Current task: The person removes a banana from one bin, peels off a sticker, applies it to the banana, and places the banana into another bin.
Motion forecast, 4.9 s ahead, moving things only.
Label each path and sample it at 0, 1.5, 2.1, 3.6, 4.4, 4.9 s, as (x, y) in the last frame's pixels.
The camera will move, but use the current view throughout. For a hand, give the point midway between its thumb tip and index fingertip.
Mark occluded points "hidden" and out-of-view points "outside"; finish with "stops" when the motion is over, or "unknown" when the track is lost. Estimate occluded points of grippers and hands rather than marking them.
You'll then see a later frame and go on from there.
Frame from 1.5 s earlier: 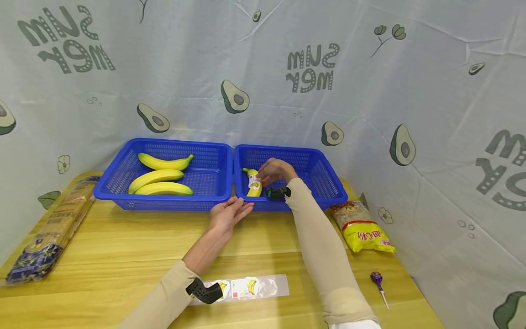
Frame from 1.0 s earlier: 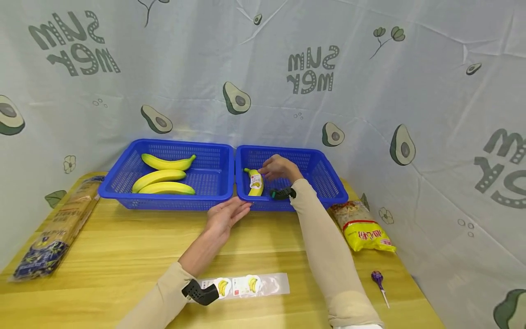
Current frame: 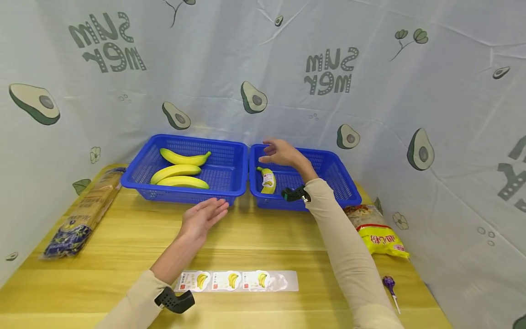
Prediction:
left hand: (225, 201) (151, 186) (134, 182) stops
right hand: (270, 151) (221, 153) (209, 160) (197, 167) (200, 173) (208, 160)

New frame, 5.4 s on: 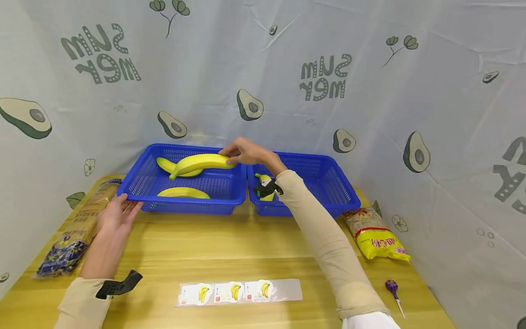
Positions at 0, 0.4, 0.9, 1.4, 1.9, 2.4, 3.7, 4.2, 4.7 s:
yellow banana: (202, 162) (226, 168) (242, 188) (246, 213) (247, 232) (252, 237) stops
right hand: (230, 159) (253, 166) (276, 190) (280, 216) (278, 235) (281, 240) stops

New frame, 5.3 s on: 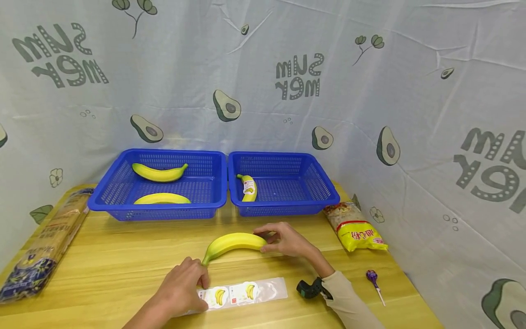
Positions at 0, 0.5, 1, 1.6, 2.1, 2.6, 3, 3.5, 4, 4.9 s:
banana label sticker: (244, 293) (244, 293) (243, 285) (246, 270) (242, 254) (244, 246) (245, 247) (243, 247) (244, 245) (245, 243)
white sticker backing strip: (224, 297) (225, 298) (225, 295) (225, 281) (225, 259) (226, 252) stops
left hand: (212, 300) (211, 302) (219, 303) (227, 286) (237, 254) (242, 245) (242, 245) (238, 245) (239, 247) (238, 250)
right hand: (266, 244) (266, 243) (268, 237) (249, 258) (242, 252) (245, 245) (250, 247) (257, 243) (260, 241) (264, 239)

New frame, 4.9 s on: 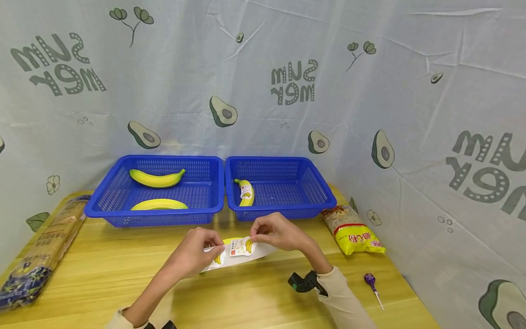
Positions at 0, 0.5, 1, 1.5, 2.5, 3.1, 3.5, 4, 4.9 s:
white sticker backing strip: (222, 258) (225, 267) (230, 280) (237, 290) (236, 302) stops
left hand: (234, 254) (238, 264) (244, 275) (248, 288) (241, 296) (238, 251) (236, 246) stops

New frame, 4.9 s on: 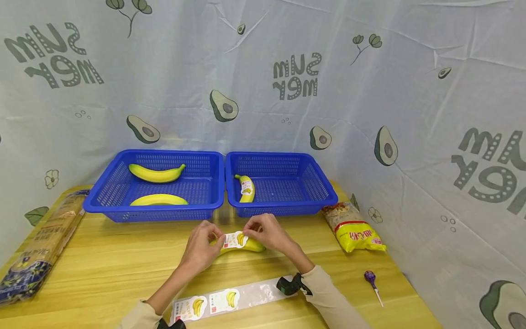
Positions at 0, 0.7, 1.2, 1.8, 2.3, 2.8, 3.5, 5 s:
yellow banana: (232, 245) (232, 245) (232, 243) (231, 241) (233, 241) (232, 242) (232, 245) (254, 247)
banana label sticker: (235, 239) (234, 240) (234, 242) (233, 240) (235, 241) (234, 241) (235, 244) (255, 246)
right hand: (253, 235) (252, 235) (246, 241) (243, 243) (247, 243) (250, 243) (247, 239) (257, 240)

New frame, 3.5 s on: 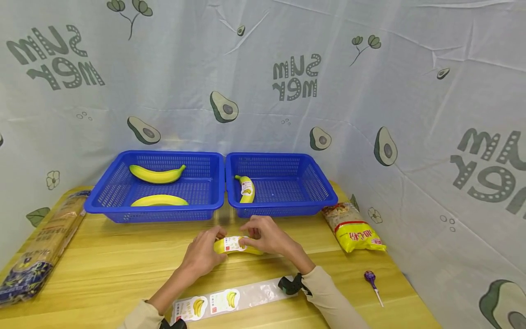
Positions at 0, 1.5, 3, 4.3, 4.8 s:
yellow banana: (233, 245) (254, 246) (259, 173) (260, 176) (259, 182)
banana label sticker: (235, 244) (255, 246) (261, 173) (261, 176) (260, 183)
left hand: (235, 249) (237, 237) (241, 207) stops
right hand: (247, 239) (257, 241) (269, 169) (270, 173) (270, 179)

